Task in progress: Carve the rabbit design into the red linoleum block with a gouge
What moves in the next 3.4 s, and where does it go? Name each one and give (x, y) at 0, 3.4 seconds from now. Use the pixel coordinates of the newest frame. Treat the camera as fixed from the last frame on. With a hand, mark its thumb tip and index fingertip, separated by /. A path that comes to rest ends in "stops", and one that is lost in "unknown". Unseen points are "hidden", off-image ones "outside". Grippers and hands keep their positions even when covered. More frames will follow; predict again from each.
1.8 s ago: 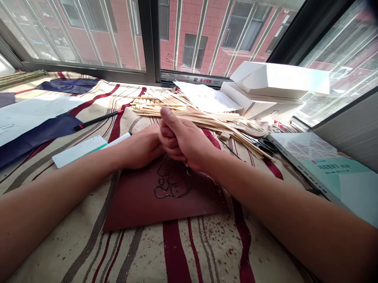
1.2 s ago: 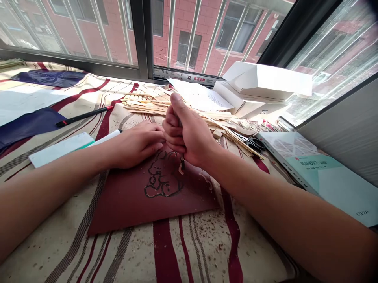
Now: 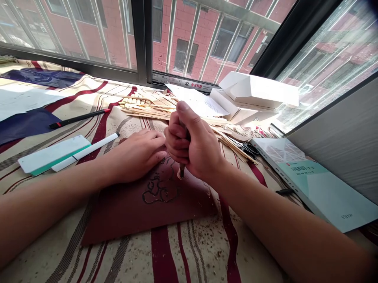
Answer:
red linoleum block: (152, 189) (154, 181)
left hand: (164, 152)/(166, 152) (170, 151)/(173, 146)

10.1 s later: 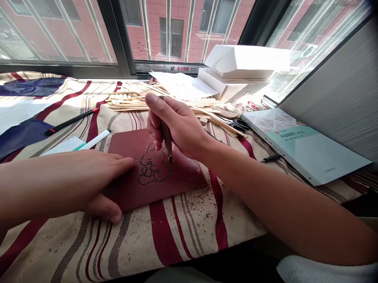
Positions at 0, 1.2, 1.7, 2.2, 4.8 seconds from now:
wooden-handled carving gouge: (167, 139) (146, 134) (161, 138) (151, 142) (162, 139)
left hand: (115, 204)/(127, 169) (115, 206)/(131, 172) (115, 207)/(129, 173) (117, 209)/(134, 169) (124, 211)/(125, 182)
right hand: (131, 78)/(158, 124) (96, 101)/(143, 129) (122, 91)/(153, 124) (104, 101)/(146, 132) (123, 90)/(156, 120)

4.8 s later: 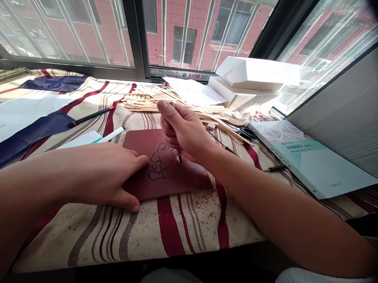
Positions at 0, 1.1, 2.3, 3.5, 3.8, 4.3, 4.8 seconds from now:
left hand: (132, 202)/(134, 176) (145, 197)/(135, 176) (141, 198)/(135, 176) (143, 197)/(131, 177) (142, 196)/(132, 174) (142, 195)/(132, 174) (154, 174)/(142, 165)
right hand: (148, 93)/(172, 121) (143, 95)/(166, 127) (165, 78)/(179, 123) (170, 89)/(180, 121) (175, 102)/(181, 121) (167, 93)/(177, 124) (157, 98)/(156, 127)

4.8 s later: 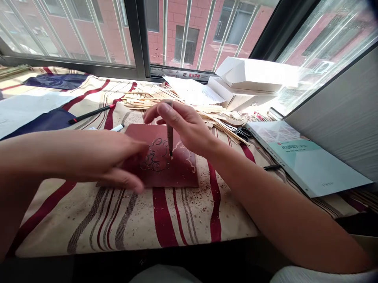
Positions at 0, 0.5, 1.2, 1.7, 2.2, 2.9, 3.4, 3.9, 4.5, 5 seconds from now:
wooden-handled carving gouge: (170, 131) (175, 118) (176, 136) (179, 141) (182, 144) (167, 141) (166, 138) (169, 139) (180, 142) (172, 145)
left hand: (150, 169)/(139, 161) (184, 119)/(192, 117) (185, 98)/(199, 123) (200, 105)/(191, 128) (241, 117)/(194, 140) (179, 86)/(171, 122) (173, 90)/(169, 119) (187, 93)/(181, 128) (238, 106)/(189, 138) (205, 99)/(184, 134)
right hand: (152, 96)/(153, 124) (180, 81)/(183, 93) (194, 161)/(171, 145) (188, 158)/(181, 153) (187, 160)/(175, 149) (187, 160)/(166, 145) (187, 161)/(166, 146) (190, 166)/(167, 144) (190, 175)/(170, 159) (188, 179)/(168, 158)

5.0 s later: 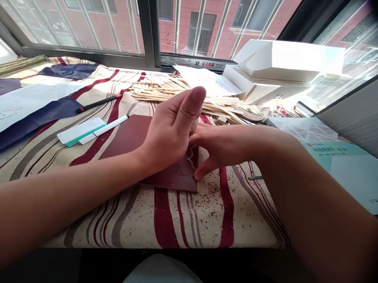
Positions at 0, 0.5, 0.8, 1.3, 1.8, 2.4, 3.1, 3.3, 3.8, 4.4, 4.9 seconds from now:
wooden-handled carving gouge: (177, 138) (181, 131) (173, 130) (182, 132) (177, 137) (188, 129) (173, 132) (175, 133) (179, 137) (169, 134) (177, 134)
left hand: (224, 79)/(192, 126) (222, 69)/(187, 116) (203, 61)/(181, 112) (227, 69)/(190, 122) (217, 73)/(187, 119) (225, 84)/(187, 132) (221, 78)/(187, 125) (203, 86)/(180, 124) (253, 63)/(189, 129) (191, 53)/(168, 117) (197, 80)/(186, 120)
right hand: (194, 178)/(173, 154) (194, 177)/(169, 138) (193, 177)/(170, 139) (193, 175)/(173, 146) (193, 175)/(171, 147) (193, 175)/(179, 158) (194, 175)/(173, 145) (192, 175)/(177, 150) (193, 174)/(172, 148) (193, 176)/(169, 144) (193, 175)/(174, 155)

